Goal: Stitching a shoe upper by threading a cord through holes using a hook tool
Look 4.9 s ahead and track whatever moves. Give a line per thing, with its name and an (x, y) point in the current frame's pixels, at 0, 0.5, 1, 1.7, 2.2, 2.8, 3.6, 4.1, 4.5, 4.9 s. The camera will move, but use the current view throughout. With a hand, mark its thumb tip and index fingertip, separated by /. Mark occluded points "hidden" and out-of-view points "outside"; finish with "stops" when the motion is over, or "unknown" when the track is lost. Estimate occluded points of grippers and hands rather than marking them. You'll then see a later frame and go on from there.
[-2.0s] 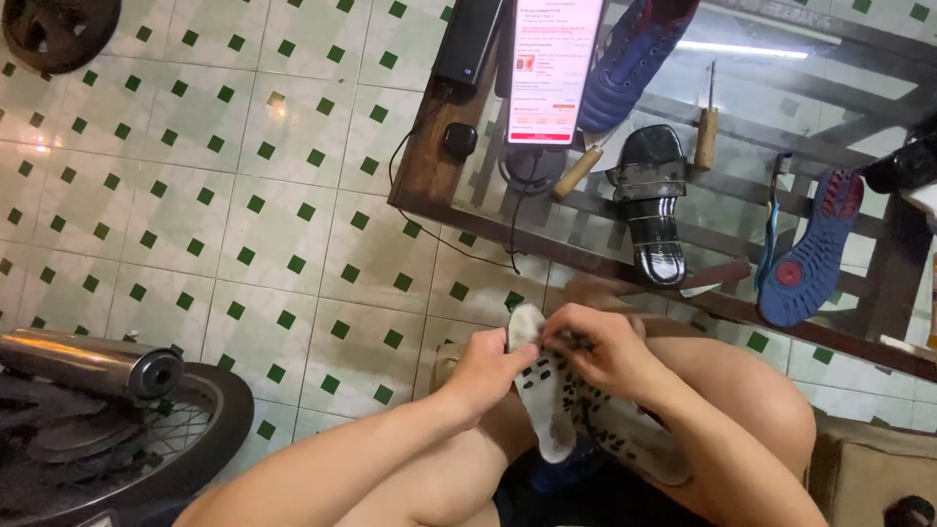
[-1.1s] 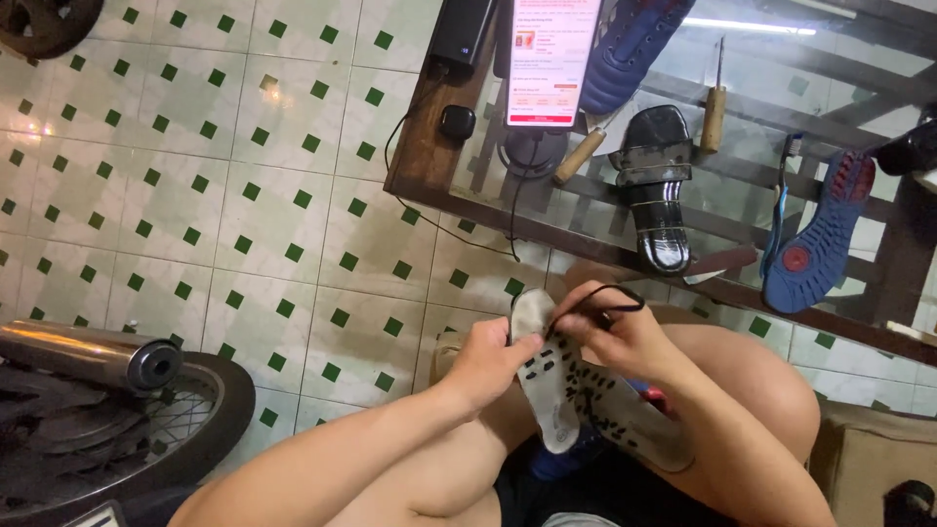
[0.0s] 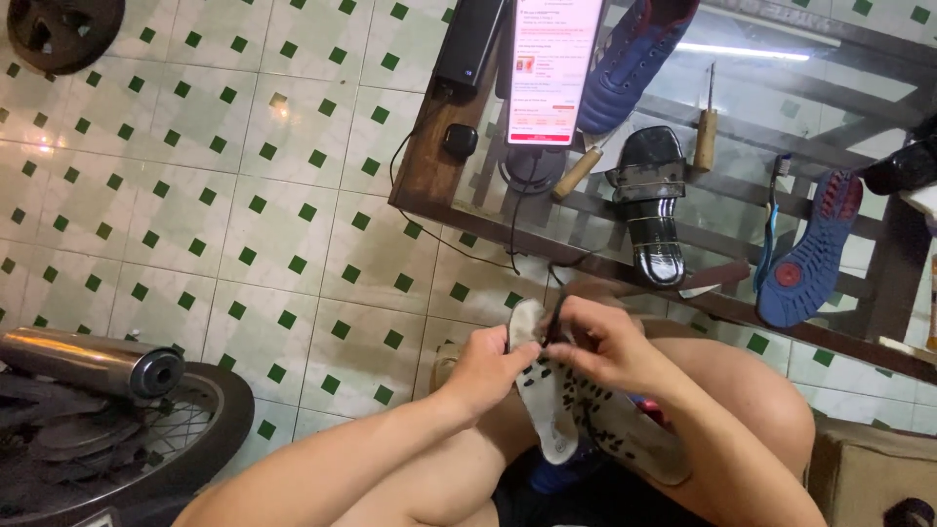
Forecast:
black cord: (558, 299) (564, 293) (557, 303) (542, 300) (546, 318) (540, 309) (547, 320) (551, 320) (549, 316) (541, 316)
left hand: (534, 347)/(540, 349) (536, 349)/(542, 354) (537, 348)/(543, 352) (536, 347)/(542, 349) (535, 346)/(541, 351) (532, 346)/(538, 353) (533, 344)/(532, 357) (532, 346)/(538, 351) (532, 344)/(536, 355) (523, 343)/(521, 361)
right hand: (541, 350)/(551, 340) (556, 326)/(554, 327) (544, 343)/(546, 323) (542, 347)/(546, 334) (552, 329)/(553, 333) (539, 344)/(543, 338) (542, 139)/(561, 98) (579, 157)/(590, 134) (578, 302)/(574, 307) (546, 349)/(556, 337)

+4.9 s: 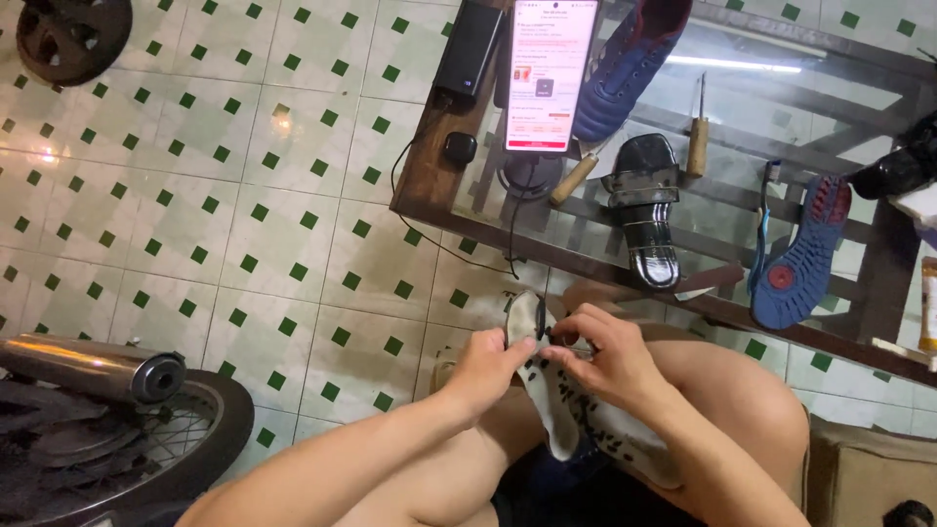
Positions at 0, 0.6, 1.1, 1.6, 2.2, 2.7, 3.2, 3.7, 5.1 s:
black cord: (540, 316) (550, 318) (556, 321) (555, 320) (561, 320) (552, 314) (546, 320) (548, 319) (548, 333)
right hand: (545, 348)/(555, 336) (545, 345)/(554, 342) (559, 332)/(562, 339) (552, 336)/(550, 331) (567, 325)/(563, 326) (555, 335)/(560, 339) (546, 341)/(550, 344) (548, 337)/(554, 341) (525, 11)/outside

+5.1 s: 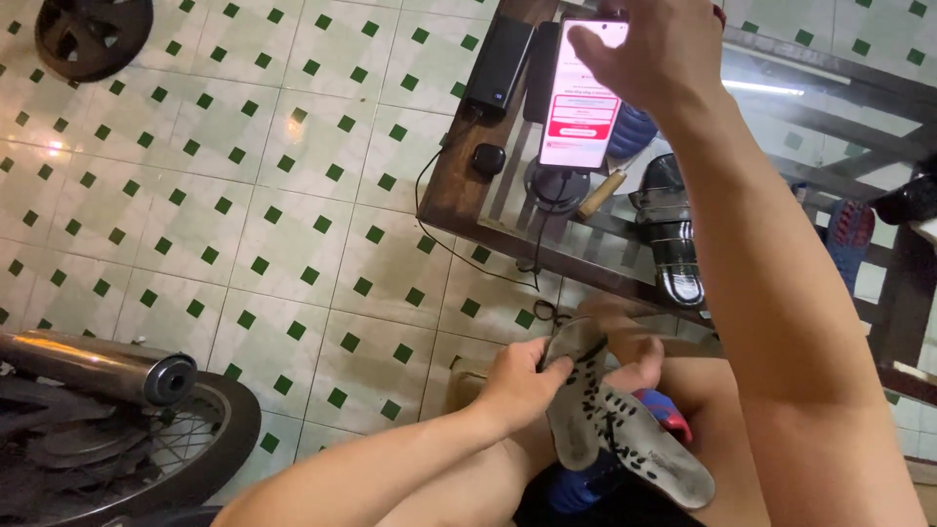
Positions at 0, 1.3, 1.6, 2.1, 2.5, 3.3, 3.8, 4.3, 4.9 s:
right hand: (579, 35)/(600, 12) (636, 46)/(629, 19) (636, 64)/(631, 20) (632, 71)/(628, 23) (620, 66)/(631, 19) (613, 87)/(634, 11) (618, 74)/(631, 3) (613, 109)/outside (635, 67)/(642, 8)

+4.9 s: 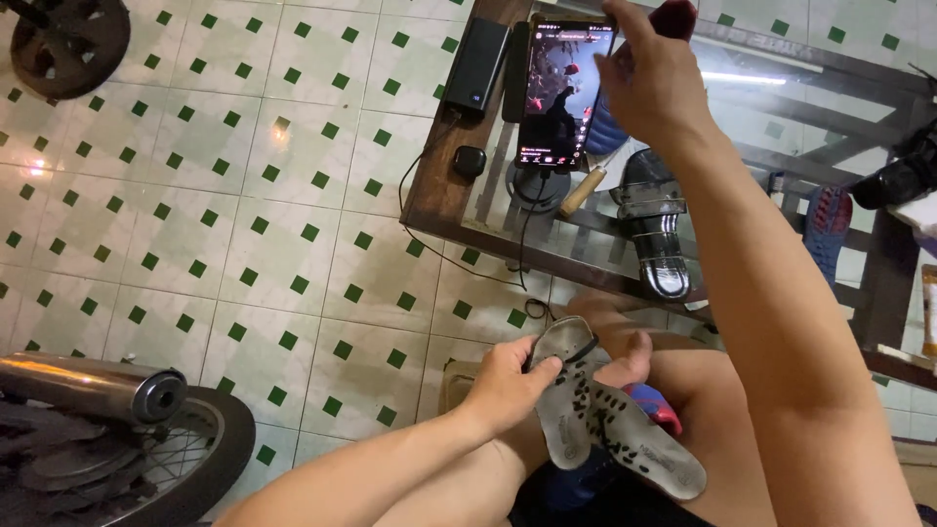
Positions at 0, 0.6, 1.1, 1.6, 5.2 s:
black cord: (580, 350) (580, 351) (581, 352) (576, 357) (720, 438)
left hand: (557, 361)/(564, 362) (557, 361)/(564, 358) (567, 369)/(567, 364) (561, 356)/(558, 365) (531, 355)/(536, 348)
right hand: (603, 62)/(606, 3) (597, 318)/(580, 300) (586, 368)/(586, 367) (585, 376)/(579, 358) (860, 384)/(823, 345)

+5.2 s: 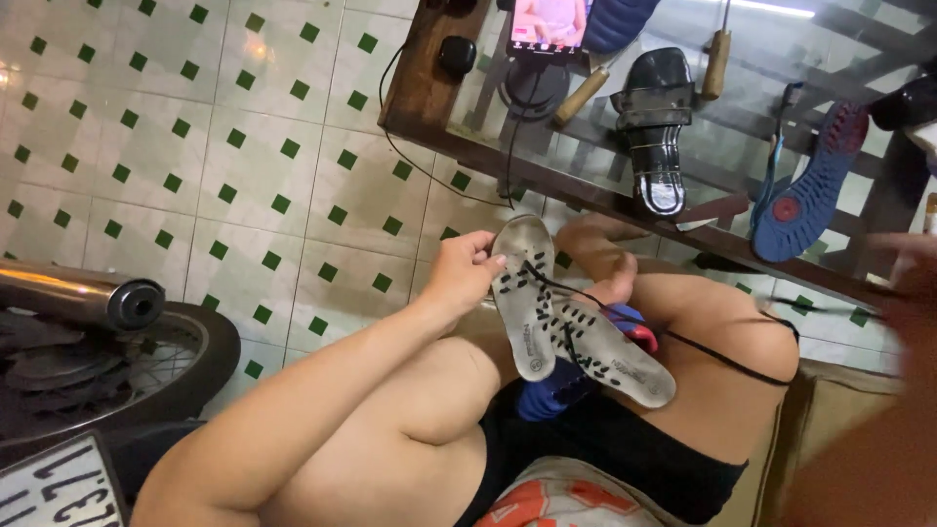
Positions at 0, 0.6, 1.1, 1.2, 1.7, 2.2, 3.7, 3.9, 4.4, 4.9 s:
grey perforated insole: (523, 296) (527, 280) (529, 278) (529, 277) (532, 274) (537, 275) (539, 292) (540, 294) (539, 298) (541, 303)
black cord: (688, 341) (730, 284) (720, 279) (719, 279) (719, 277) (722, 276) (738, 277) (742, 289) stops
left hand: (507, 260)/(513, 254) (508, 250)/(517, 239) (511, 249)/(522, 241) (508, 246)/(520, 236) (512, 253)/(524, 237) (519, 252)/(525, 240) (526, 269)/(532, 247) (526, 268)/(533, 253) (531, 271)/(536, 253) (516, 281)/(543, 271)
right hand: (839, 285)/(808, 246) (561, 254)/(538, 240) (556, 257)/(532, 249) (557, 260)/(533, 257) (551, 268)/(541, 261) (550, 255)/(547, 252) (568, 244)/(570, 230) (673, 191)/(671, 187) (606, 125)/(599, 113) (578, 212)/(567, 206)

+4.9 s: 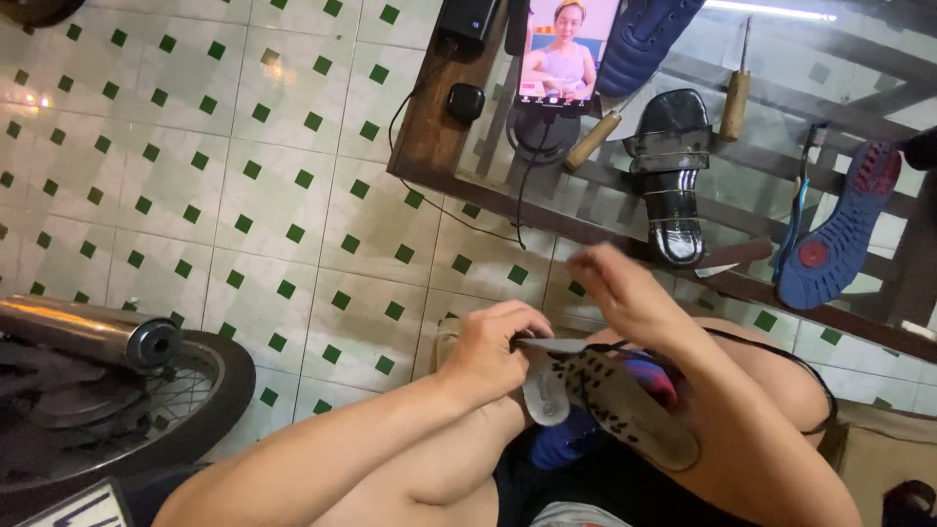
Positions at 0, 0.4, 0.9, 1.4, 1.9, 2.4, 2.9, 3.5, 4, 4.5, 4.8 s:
grey perforated insole: (549, 369) (550, 363) (554, 370) (556, 366) (553, 360) (554, 368) (555, 367) (570, 398) (592, 428) (549, 425) (535, 383)
grey perforated insole: (635, 414) (635, 414) (635, 414) (635, 414) (635, 414) (635, 414) (635, 414) (635, 414) (656, 443) (643, 437) (623, 416)
black cord: (761, 346) (761, 346) (761, 346) (769, 344) (769, 343) (769, 343) (769, 343) (769, 343) (566, 397) (549, 424) (546, 378)
thin metal hook tool: hidden (562, 314) (573, 331) (612, 340) (568, 324) (574, 329) (579, 335) (579, 362) hidden hidden hidden
left hand: (523, 344)/(550, 336) (529, 334)/(553, 345) (525, 340)/(553, 364) (526, 330)/(558, 352) (530, 330)/(554, 347) (540, 335)/(556, 355) (547, 339)/(553, 357) (549, 366)/(571, 368) (576, 414)/(568, 409) (532, 416)/(537, 406) (525, 348)/(526, 333)
right hand: (587, 271)/(575, 263) (578, 318)/(557, 305) (592, 329)/(576, 327) (618, 323)/(610, 318) (589, 329)/(576, 321) (601, 326)/(590, 331) (598, 337)/(578, 334) (593, 362)/(575, 369) (600, 405)/(594, 424) (572, 405)/(564, 420) (552, 352)/(546, 367)

